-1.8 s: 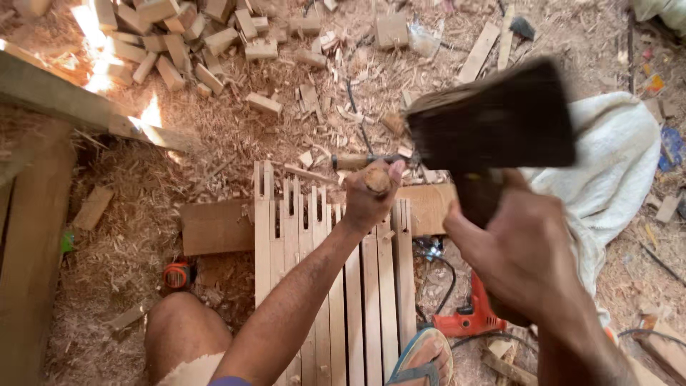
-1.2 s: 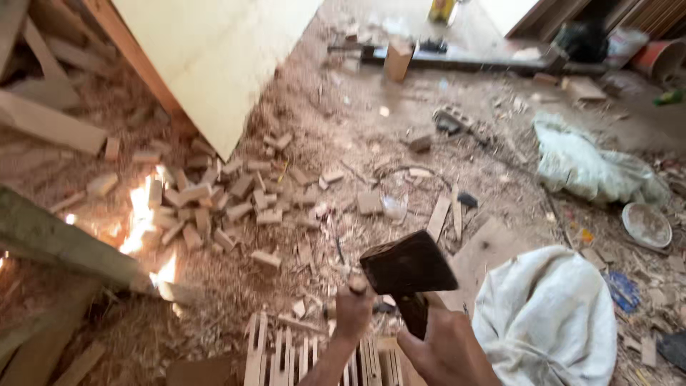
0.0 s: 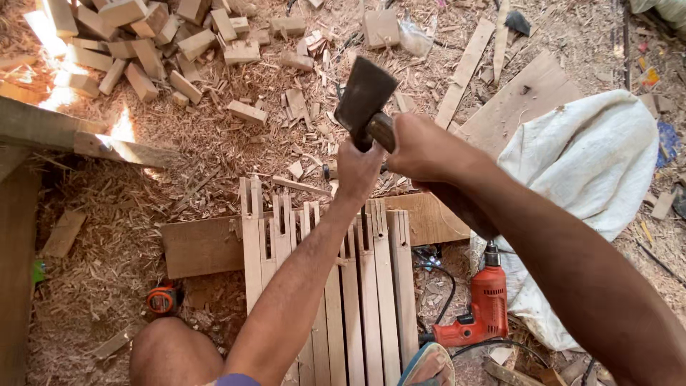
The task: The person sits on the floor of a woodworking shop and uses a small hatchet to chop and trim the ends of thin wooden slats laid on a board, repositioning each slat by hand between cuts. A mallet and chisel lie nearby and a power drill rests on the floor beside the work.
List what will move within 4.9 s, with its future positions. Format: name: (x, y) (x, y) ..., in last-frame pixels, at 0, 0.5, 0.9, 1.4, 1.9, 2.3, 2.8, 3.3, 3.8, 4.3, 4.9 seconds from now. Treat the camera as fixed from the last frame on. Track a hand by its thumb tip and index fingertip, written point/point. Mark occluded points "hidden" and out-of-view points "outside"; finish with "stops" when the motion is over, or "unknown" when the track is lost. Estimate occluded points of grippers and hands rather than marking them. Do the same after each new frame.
hatchet with dark wooden handle: (382, 129) (403, 113) (508, 129) (422, 113) (421, 126) (420, 160) (470, 303) (472, 301) (594, 337) outside (467, 303)
narrow chisel with round wooden handle: (361, 159) (364, 164) (363, 154) (357, 158) (362, 166) (370, 184) (321, 189) (328, 222) (370, 211) (380, 214) (371, 257)
left hand: (385, 135)/(382, 150) (385, 154)/(385, 164) (381, 125)/(379, 145) (374, 133)/(374, 143) (381, 153)/(381, 163) (383, 163)/(382, 175) (353, 168)/(350, 194) (360, 199)/(358, 212) (394, 195)/(387, 204) (413, 223)/(394, 226) (404, 239)/(380, 246)
right hand: (397, 157)/(400, 147) (405, 142)/(416, 144) (448, 85)/(460, 86) (426, 152)/(434, 128) (422, 166)/(432, 145) (420, 194)/(421, 183) (455, 326)/(461, 320) (455, 323)/(459, 324) (481, 308)/(480, 310) (561, 345)/(576, 323) (441, 309)/(450, 301)

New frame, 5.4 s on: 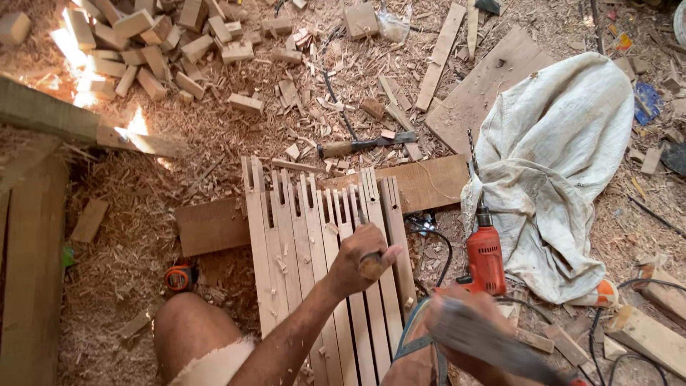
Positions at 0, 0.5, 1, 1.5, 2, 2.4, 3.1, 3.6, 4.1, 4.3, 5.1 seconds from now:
hatchet with dark wooden handle: (482, 338) (442, 288) (509, 337) (478, 325) (464, 282) (519, 295) (461, 279) (404, 252) (449, 279) (449, 285) (411, 304)
narrow chisel with round wooden handle: (370, 259) (367, 215) (369, 245) (384, 240) (366, 237) (368, 223) (374, 265) (367, 224) (372, 269) (369, 250) (363, 259)
left hand: (395, 252)/(376, 261) (398, 188)/(384, 204) (398, 238)/(382, 250) (409, 231)/(392, 242) (392, 221)/(382, 231) (395, 212)/(380, 226) (400, 260)/(387, 264) (396, 216)/(390, 224) (394, 264)/(380, 278) (395, 247)/(376, 257) (389, 286)/(383, 286)
right hand: (424, 296)/(431, 289) (425, 294)/(438, 289) (437, 298)/(448, 290) (433, 288)/(443, 288) (441, 286)/(456, 280) (464, 289)/(473, 293) (435, 283)/(449, 282) (417, 273)/(431, 255) (436, 294)/(441, 292) (437, 300)/(442, 302) (404, 324)/(406, 319)

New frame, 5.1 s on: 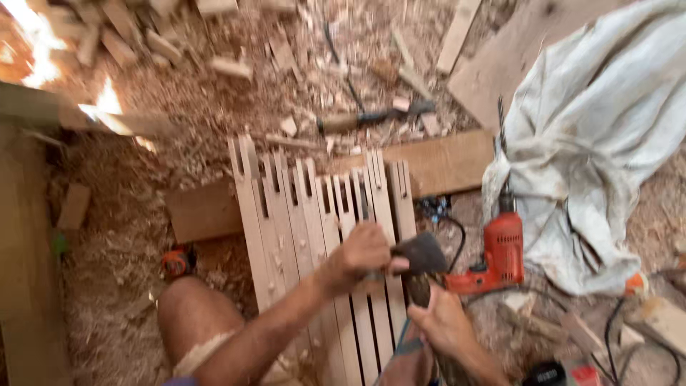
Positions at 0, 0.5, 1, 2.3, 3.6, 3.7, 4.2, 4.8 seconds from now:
hatchet with dark wooden handle: (419, 287) (429, 285) (443, 292) (428, 89) (393, 74) (408, 38) (447, 119) (474, 240)
narrow chisel with round wooden handle: (370, 247) (256, 187) (322, 165) (363, 122) (360, 123) (357, 119) (358, 128) (299, 159)
left hand: (397, 276)/(390, 276) (300, 139)/(293, 163) (359, 142)/(356, 165) (384, 85)/(387, 102) (375, 90)/(375, 107) (370, 87)/(371, 101) (369, 100)/(371, 108) (320, 121)/(324, 140)
right hand: (411, 308)/(414, 302) (419, 306)/(424, 308) (430, 306)/(437, 316) (438, 124)/(446, 96) (405, 99)/(414, 92) (401, 72)/(412, 69) (442, 164)/(445, 156) (462, 266)/(469, 266)

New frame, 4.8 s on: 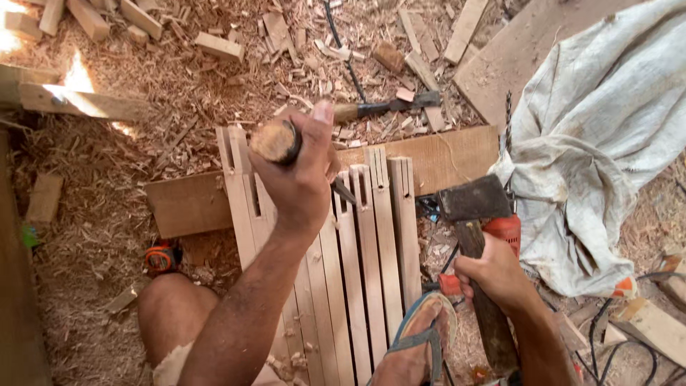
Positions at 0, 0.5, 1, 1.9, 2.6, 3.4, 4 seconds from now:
hatchet with dark wooden handle: (471, 238) (488, 248) (404, 177) outside (467, 243) (430, 217) (481, 250)
narrow chisel with round wooden handle: (297, 157) (339, 169) (365, 162) (387, 157) (372, 232) (371, 162) (364, 151)
left hand: (321, 116)/(324, 137) (371, 139)/(368, 164) (391, 132)/(395, 131) (423, 150)/(410, 153) (407, 207)/(395, 224) (401, 144)/(398, 138) (402, 155)/(388, 173)
right hand: (457, 264)/(464, 264) (468, 272)/(474, 271) (407, 198)/(423, 166) (558, 226)/(573, 224) (450, 263)/(450, 254) (427, 245)/(440, 214) (459, 266)/(468, 255)

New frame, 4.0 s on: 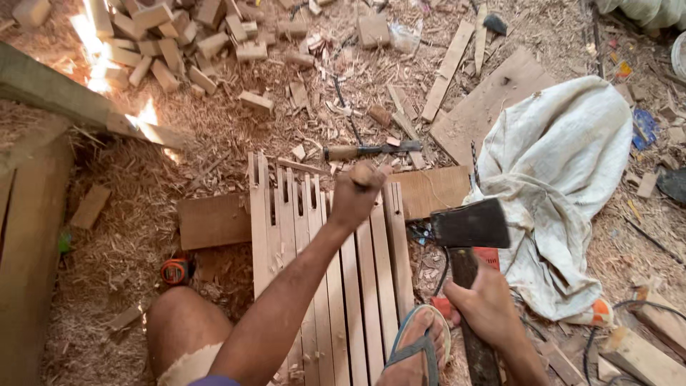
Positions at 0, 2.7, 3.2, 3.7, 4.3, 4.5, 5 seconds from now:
hatchet with dark wooden handle: (464, 267) hidden (413, 291) (422, 305) (430, 319) (431, 325) (437, 332)
narrow chisel with round wooden handle: (361, 180) hidden (356, 253) (293, 169) (327, 189) (337, 193) (340, 86)
left hand: (392, 183)/(381, 200) (392, 219)/(380, 222) (376, 261)/(365, 263) (339, 175)/(330, 182) (354, 172)/(349, 187) (366, 179)/(365, 193) (376, 76)/(375, 84)

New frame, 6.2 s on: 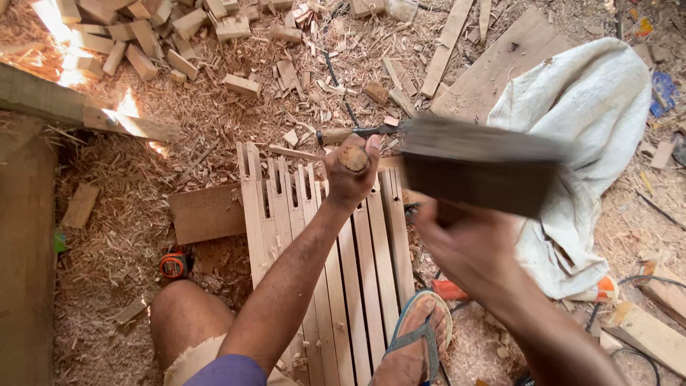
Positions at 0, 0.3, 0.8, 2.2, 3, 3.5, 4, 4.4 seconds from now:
hatchet with dark wooden handle: (461, 204) (437, 182) (453, 136) (365, 91) (439, 57) (436, 148) (445, 274) (444, 274)
narrow chisel with round wooden handle: (354, 163) (367, 176) (360, 118) (356, 139) (351, 141) (352, 140) (283, 181) (299, 251)
left hand: (376, 146)/(375, 156) (390, 162)/(386, 163) (384, 106)/(383, 112) (376, 116)/(374, 128) (365, 116)/(367, 126) (362, 115)/(366, 123) (293, 141)/(294, 158) (298, 217)/(283, 220)
right hand: (418, 209)/(428, 203) (431, 214)/(444, 188) (433, 167)/(445, 145) (372, 96)/(377, 78) (422, 87)/(429, 79) (430, 183)/(434, 185) (437, 294)/(443, 296) (434, 290)/(442, 295)

